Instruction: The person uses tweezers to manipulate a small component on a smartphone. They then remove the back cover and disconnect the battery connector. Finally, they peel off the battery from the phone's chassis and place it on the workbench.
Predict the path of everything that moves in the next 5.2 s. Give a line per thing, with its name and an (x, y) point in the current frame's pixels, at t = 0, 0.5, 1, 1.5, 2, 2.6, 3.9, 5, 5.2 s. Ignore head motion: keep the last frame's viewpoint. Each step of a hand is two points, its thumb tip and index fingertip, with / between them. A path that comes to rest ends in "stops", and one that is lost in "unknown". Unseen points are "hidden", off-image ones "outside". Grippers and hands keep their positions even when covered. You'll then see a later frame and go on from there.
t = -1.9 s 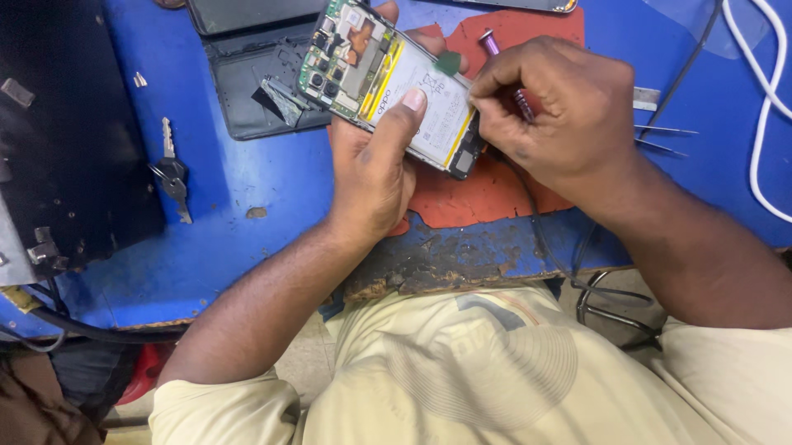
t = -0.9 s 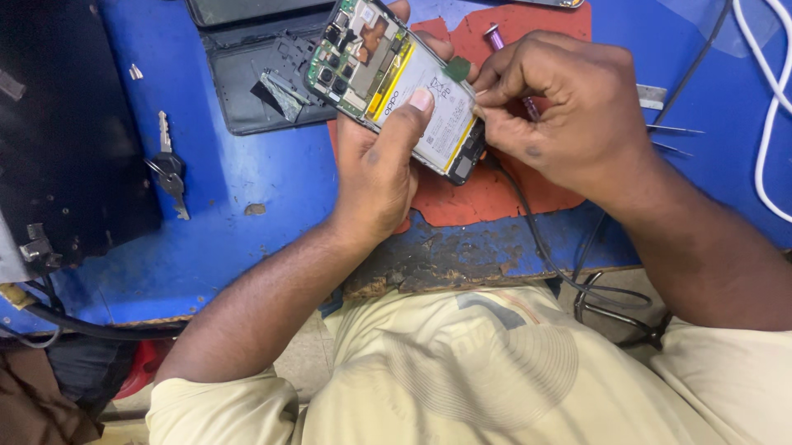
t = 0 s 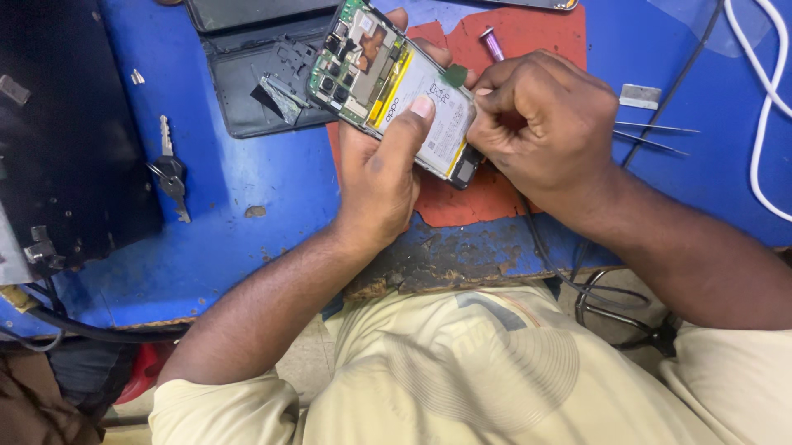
opened smartphone: (396, 93) (387, 83) (395, 86) (396, 81) (405, 101) (390, 99) (385, 96) (369, 104) (382, 103)
white phone battery with yellow edges: (424, 111) (417, 103) (428, 104) (422, 100) (431, 122) (405, 130) (410, 137) (407, 140) (404, 126)
left hand: (421, 110)/(391, 29) (414, 103)/(377, 16) (427, 114)/(391, 16) (419, 108)/(383, 8) (430, 131)/(413, 21) (354, 114)/(416, 11) (433, 82)/(422, 61) (419, 79)/(402, 66) (384, 74)/(413, 50)
right hand: (469, 99)/(499, 103) (474, 95)/(488, 82) (491, 83)/(509, 82) (504, 81)/(499, 63) (494, 102)/(499, 79) (477, 108)/(462, 92) (441, 120)/(466, 126) (436, 121)/(443, 123) (448, 112)/(464, 112)

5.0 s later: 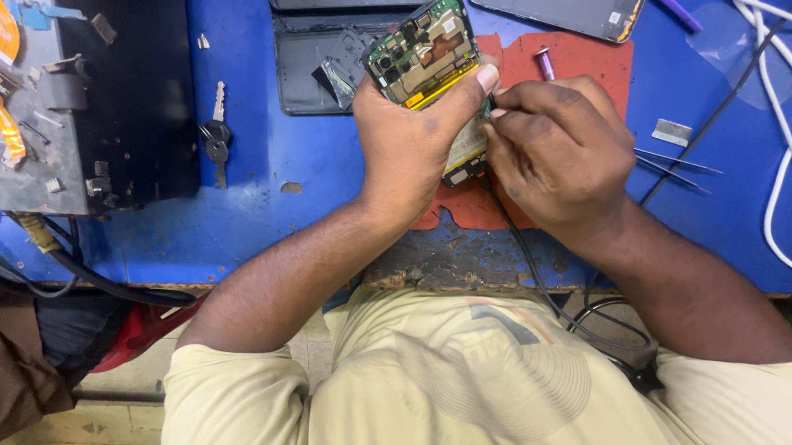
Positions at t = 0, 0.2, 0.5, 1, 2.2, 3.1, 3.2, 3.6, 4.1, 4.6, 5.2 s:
opened smartphone: (433, 94) (447, 94) (462, 95) (452, 97) (349, 55) (484, 134) (487, 125) (487, 120) (489, 137) stops
white phone battery with yellow edges: (460, 133) (464, 119) (478, 121) (459, 125) (370, 78) (479, 160) (482, 155) (482, 147) (480, 164) stops
black charging cable: (528, 257) (528, 257) (528, 257) (528, 257) (505, 229) (588, 251) stops
left hand: (485, 77)/(469, 64) (460, 66)/(484, 50) (380, 57)/(485, 25) (377, 64)/(483, 28) (205, 15)/outside (436, 71)/(535, 76) (434, 71)/(536, 70) (438, 75)/(531, 69) (446, 80)/(537, 92) (440, 75)/(539, 95) (439, 71)/(543, 98)
right hand: (493, 120)/(506, 120) (505, 113)/(524, 114) (520, 98)/(537, 104) (485, 138)/(524, 116) (478, 168)/(492, 154) (502, 163)/(535, 162) (500, 157)/(533, 155) (493, 147)/(525, 144) (500, 172)/(533, 172) (506, 176)/(532, 174) (513, 180)/(539, 180)

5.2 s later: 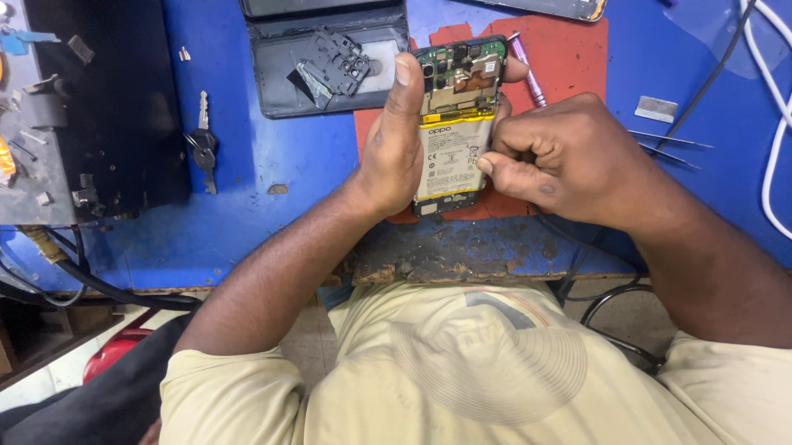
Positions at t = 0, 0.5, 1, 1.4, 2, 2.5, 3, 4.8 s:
opened smartphone: (455, 126) (458, 128) (455, 113) (461, 109) (463, 127) (481, 120) (431, 79) (372, 49)
white phone battery with yellow edges: (452, 157) (455, 160) (454, 139) (460, 136) (460, 162) (457, 187) (442, 140) hidden
left hand: (393, 62)/(509, 81) (395, 61)/(514, 80) (402, 80)/(497, 60) (412, 94)/(502, 60) (396, 86)/(516, 86) (415, 82)/(520, 82) (361, 84)/(463, 37) (345, 7)/outside
right hand: (487, 166)/(514, 165) (495, 174)/(525, 181) (475, 159)/(507, 145) (474, 147)/(502, 145) (490, 181)/(496, 176) (474, 239)/(483, 233) (474, 172)/(499, 138) unknown

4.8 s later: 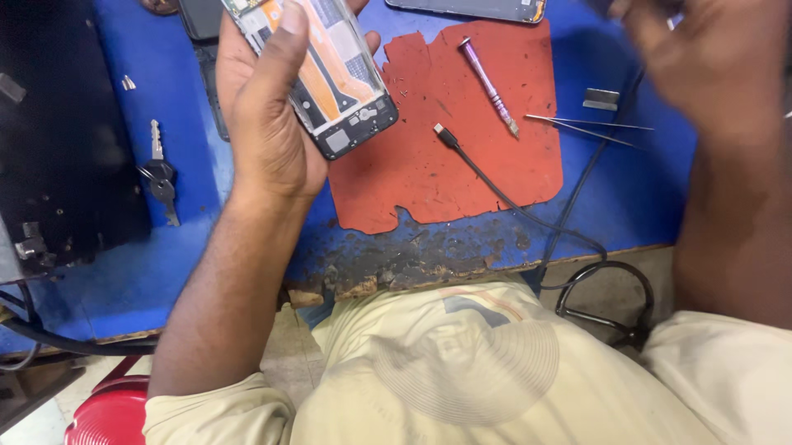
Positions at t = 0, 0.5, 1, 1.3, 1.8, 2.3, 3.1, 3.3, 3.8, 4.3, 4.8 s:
opened smartphone: (316, 56) (324, 71) (336, 69) (372, 71) (400, 49) (405, 59) (413, 67) (414, 67) (407, 78) (405, 83) (309, 52)
white phone battery with yellow edges: hidden (602, 36) (611, 20) stops
left hand: (282, 16)/outside (300, 75)/outside (315, 68)/(309, 12) (352, 87)/(352, 4) (389, 74)/outside (387, 58)/(380, 19) (394, 71)/(389, 28) (398, 68)/(393, 35) (392, 67)/(396, 39) (386, 69)/(393, 39) (286, 33)/(277, 7)

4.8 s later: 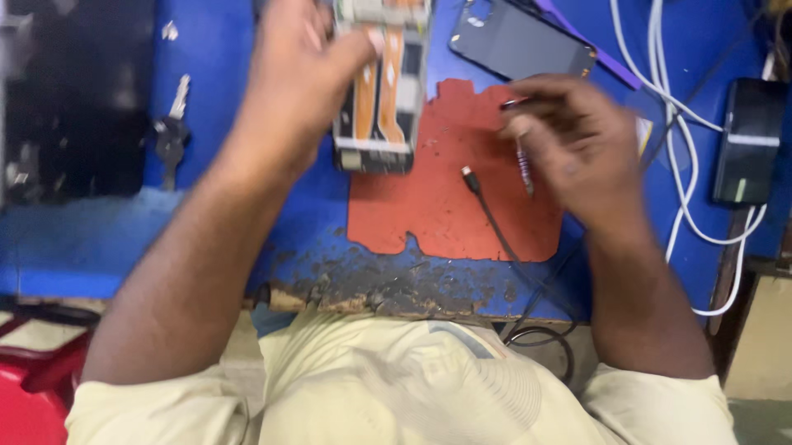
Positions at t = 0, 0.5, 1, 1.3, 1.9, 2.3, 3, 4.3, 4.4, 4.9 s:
opened smartphone: (381, 64) (344, 59) (368, 70) (368, 78) (381, 75) (386, 61) (386, 35) (383, 45) (386, 41) (346, 38)
white phone battery with yellow edges: (643, 133) (603, 121) (588, 123) (585, 127) (627, 121) (744, 198) (740, 333) hidden hidden hidden
left hand: (367, 40)/(365, 14) (325, 36)/outside (356, 47)/outside (357, 54)/outside (371, 51)/outside (377, 39)/outside (371, 29)/outside (367, 36)/outside (367, 34)/outside (332, 25)/outside
right hand: (517, 123)/(524, 91) (590, 152)/(608, 95) (576, 149)/(591, 89) (570, 147)/(582, 87) (598, 132)/(620, 112) (786, 209)/(789, 191) (784, 358)/(770, 333) (696, 312)/(686, 270) (673, 298)/(660, 259) (596, 274)/(604, 265)

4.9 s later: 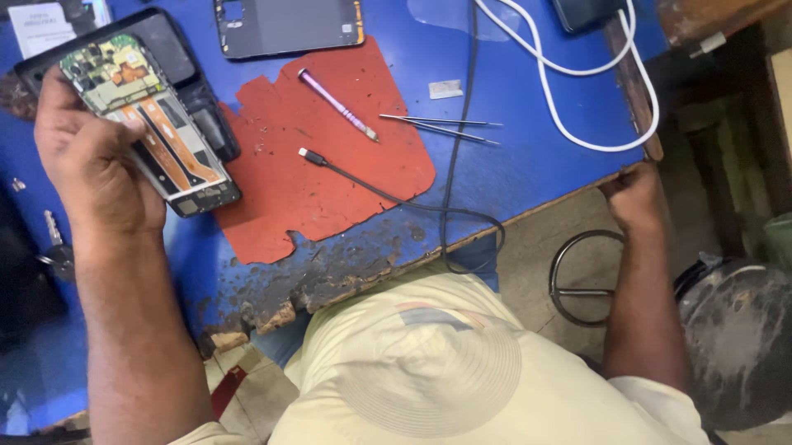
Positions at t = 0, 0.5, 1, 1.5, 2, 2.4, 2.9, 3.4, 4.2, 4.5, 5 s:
opened smartphone: (151, 127) (168, 133) (173, 145) (171, 145) (212, 133) (242, 129) (238, 125) (239, 127) (115, 115) (102, 103) (141, 96)
white phone battery with yellow edges: hidden hidden (432, 14) (379, 25) stops
black charging cable: (396, 200) (396, 200) (396, 200) (396, 200) (396, 200) (396, 200) (396, 200) (396, 200) (396, 200) (420, 196) (387, 178)
left hand: (130, 127)/(104, 66) (150, 136)/(116, 67) (157, 142)/(116, 78) (152, 143)/(112, 81) (194, 135)/(150, 77) (230, 136)/(192, 77) (220, 131)/(184, 75) (212, 133)/(184, 73) (90, 124)/(50, 109) (80, 116)/outside (135, 116)/(30, 70)

